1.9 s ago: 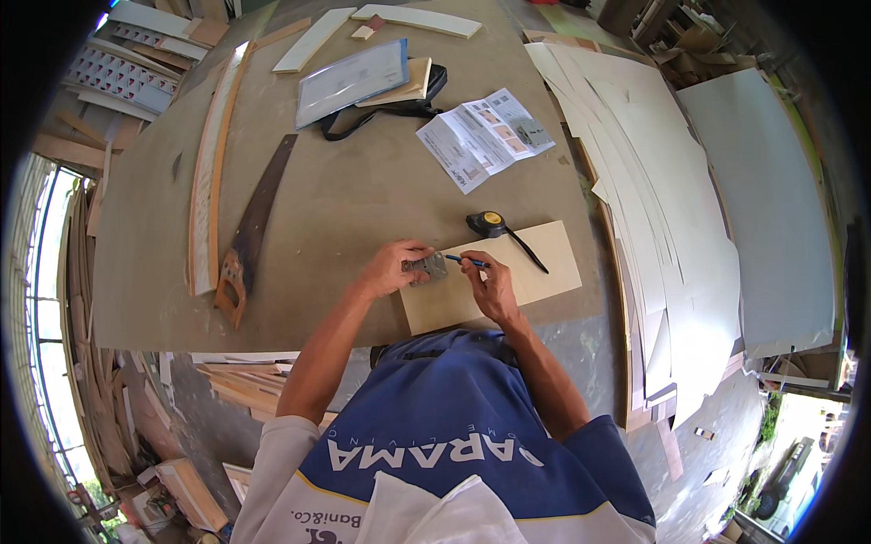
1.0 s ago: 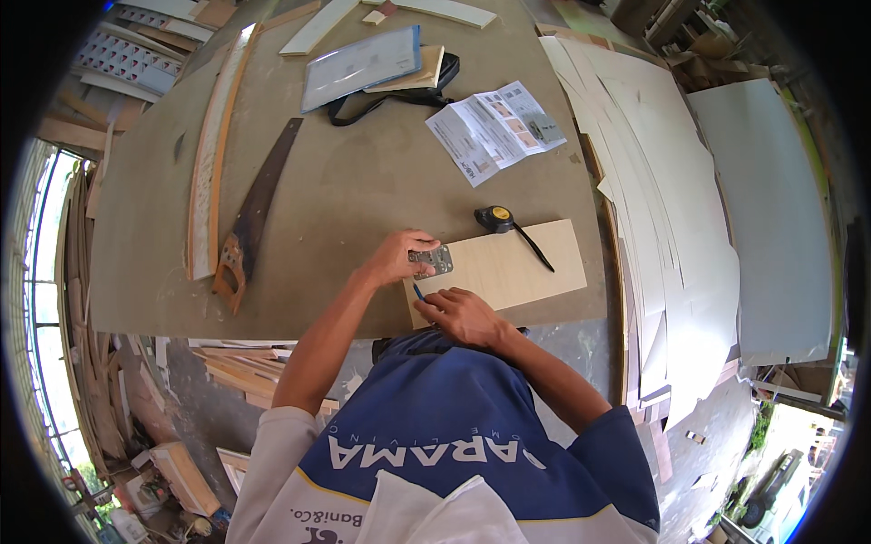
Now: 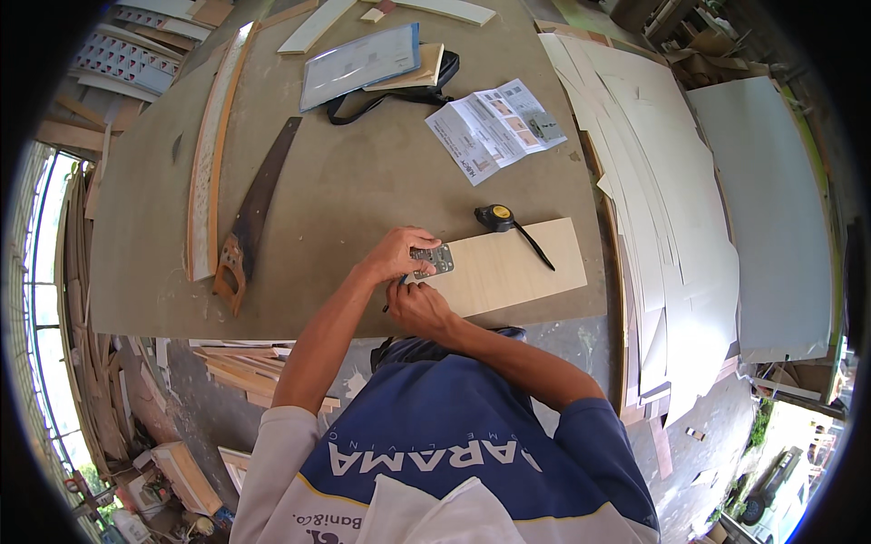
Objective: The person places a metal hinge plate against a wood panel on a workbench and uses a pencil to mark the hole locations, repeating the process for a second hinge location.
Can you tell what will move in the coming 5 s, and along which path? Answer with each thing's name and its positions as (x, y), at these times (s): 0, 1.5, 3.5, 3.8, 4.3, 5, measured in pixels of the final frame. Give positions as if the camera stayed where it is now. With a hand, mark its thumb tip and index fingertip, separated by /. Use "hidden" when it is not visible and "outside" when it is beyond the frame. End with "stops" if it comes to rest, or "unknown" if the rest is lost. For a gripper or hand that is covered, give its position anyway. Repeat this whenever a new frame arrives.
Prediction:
blue pencil: (395, 292) (475, 268) (478, 275) (489, 271) (477, 267) (475, 255)
right hand: (397, 305)/(401, 291) (471, 267)/(466, 269) (477, 277)/(470, 274) (492, 270)/(483, 268) (480, 263)/(470, 263) (478, 250)/(468, 253)

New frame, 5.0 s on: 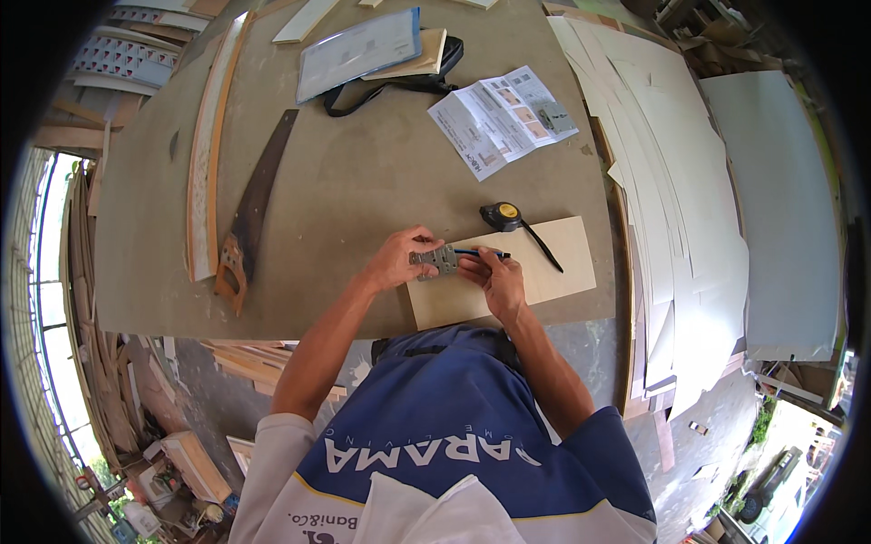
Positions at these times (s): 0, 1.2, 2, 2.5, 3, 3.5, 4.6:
blue pencil: (480, 253) (483, 252) (520, 267) (519, 265) (517, 264) (526, 276) (583, 223)
metal hinge plate: (434, 260) (434, 259) (396, 238) (402, 228) (419, 235) (418, 226) (403, 227)
left hand: (435, 277)/(443, 244) (436, 275)/(443, 243) (403, 251)/(393, 227) (380, 221)/(411, 225) (408, 213)/(423, 231) (416, 206)/(422, 225) (404, 293)/(383, 284)
right hand: (484, 248)/(474, 250) (487, 246)/(476, 250) (526, 264)/(520, 263) (524, 263)/(518, 261) (523, 261)/(517, 260) (535, 263)/(523, 272) (577, 229)/(584, 220)

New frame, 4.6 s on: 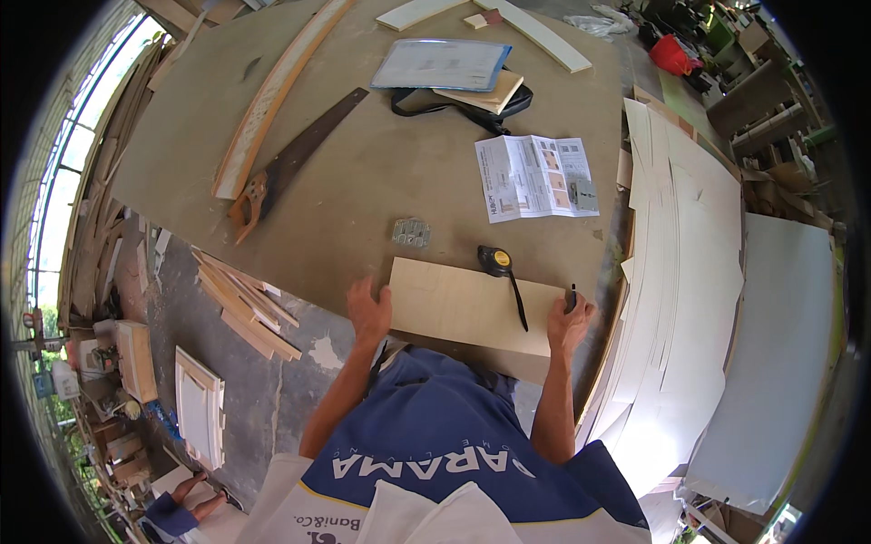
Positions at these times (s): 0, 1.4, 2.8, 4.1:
light wood panel: (475, 307) (380, 341) (389, 317) (399, 322)
blue pencil: (572, 298) (591, 189) (412, 302) (391, 362)
metal hinge plate: (582, 194) (581, 190) (361, 311) (322, 310)
left hand: (388, 289)/(374, 274) (326, 367)/(333, 350) (327, 328)/(323, 291) (351, 345)/(336, 310)
right hand: (563, 301)/(574, 296) (570, 199)/(593, 188) (383, 320)/(391, 307) (369, 346)/(378, 339)

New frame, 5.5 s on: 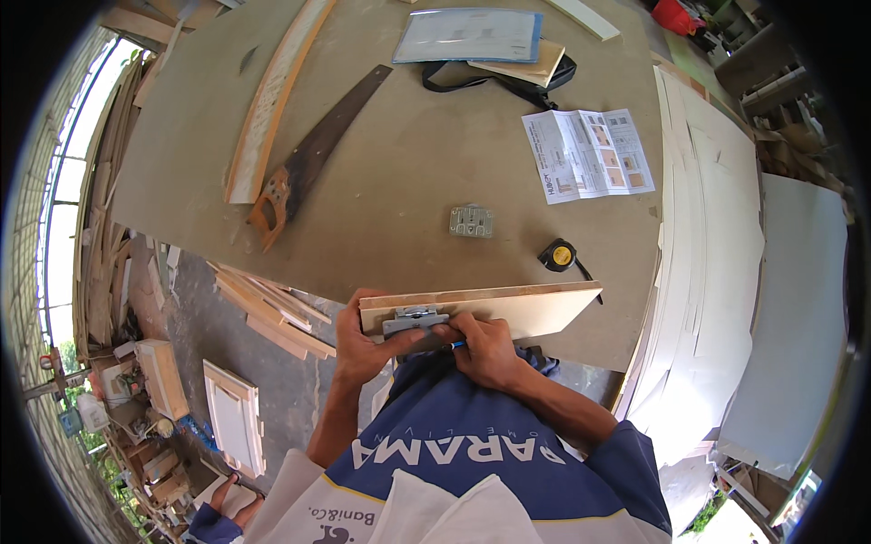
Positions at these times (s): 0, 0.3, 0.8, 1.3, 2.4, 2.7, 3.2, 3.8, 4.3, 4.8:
blue pencil: (460, 345) (461, 342) (491, 338) (524, 327) (438, 282) (438, 280) (447, 273) (448, 271) (445, 283) (458, 289)
metal hinge plate: (415, 321) (417, 322) (421, 333) (411, 328) (414, 284) (416, 281) (425, 277) (428, 277) (422, 289) (434, 291)
left hand: (421, 332)/(393, 302) (421, 332)/(394, 304) (425, 340)/(399, 313) (413, 334)/(389, 308) (417, 287)/(401, 271) (419, 288)/(399, 263) (424, 304)/(415, 256) (421, 298)/(418, 262) (417, 312)/(416, 272) (428, 318)/(433, 269)
right hand: (448, 337)/(450, 330) (444, 340)/(453, 330) (469, 339)/(477, 330) (538, 329)/(503, 308) (430, 306)/(427, 260) (431, 302)/(426, 259) (436, 296)/(430, 259) (439, 296)/(435, 260) (431, 309)/(429, 269) (446, 313)/(448, 272)

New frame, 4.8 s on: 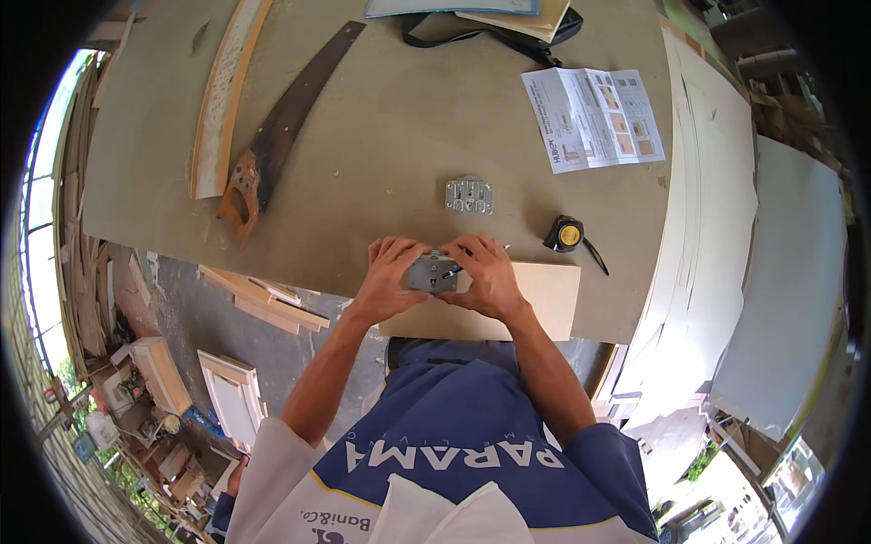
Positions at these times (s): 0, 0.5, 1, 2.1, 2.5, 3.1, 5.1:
light wood panel: (480, 301) (474, 289) (440, 267) (408, 272) stops
blue pencil: (459, 268) (582, 310) (605, 305) (499, 253) (501, 252) (502, 264) (503, 259)
metal hinge plate: (433, 272) (562, 293) (597, 292) (485, 260) (483, 261) (482, 266) (475, 262)
left hand: (428, 300)/(430, 248) (425, 304)/(410, 253) (362, 294)/(354, 296) (458, 317)/(440, 304) (469, 284)/(474, 240) (476, 291)/(477, 245) (467, 284)/(467, 235)
right hand: (447, 294)/(448, 251) (545, 309)/(576, 289) (572, 305)/(600, 286) (488, 283)/(498, 241) (489, 284)/(496, 240) (491, 289)/(497, 248) (485, 285)/(496, 239)

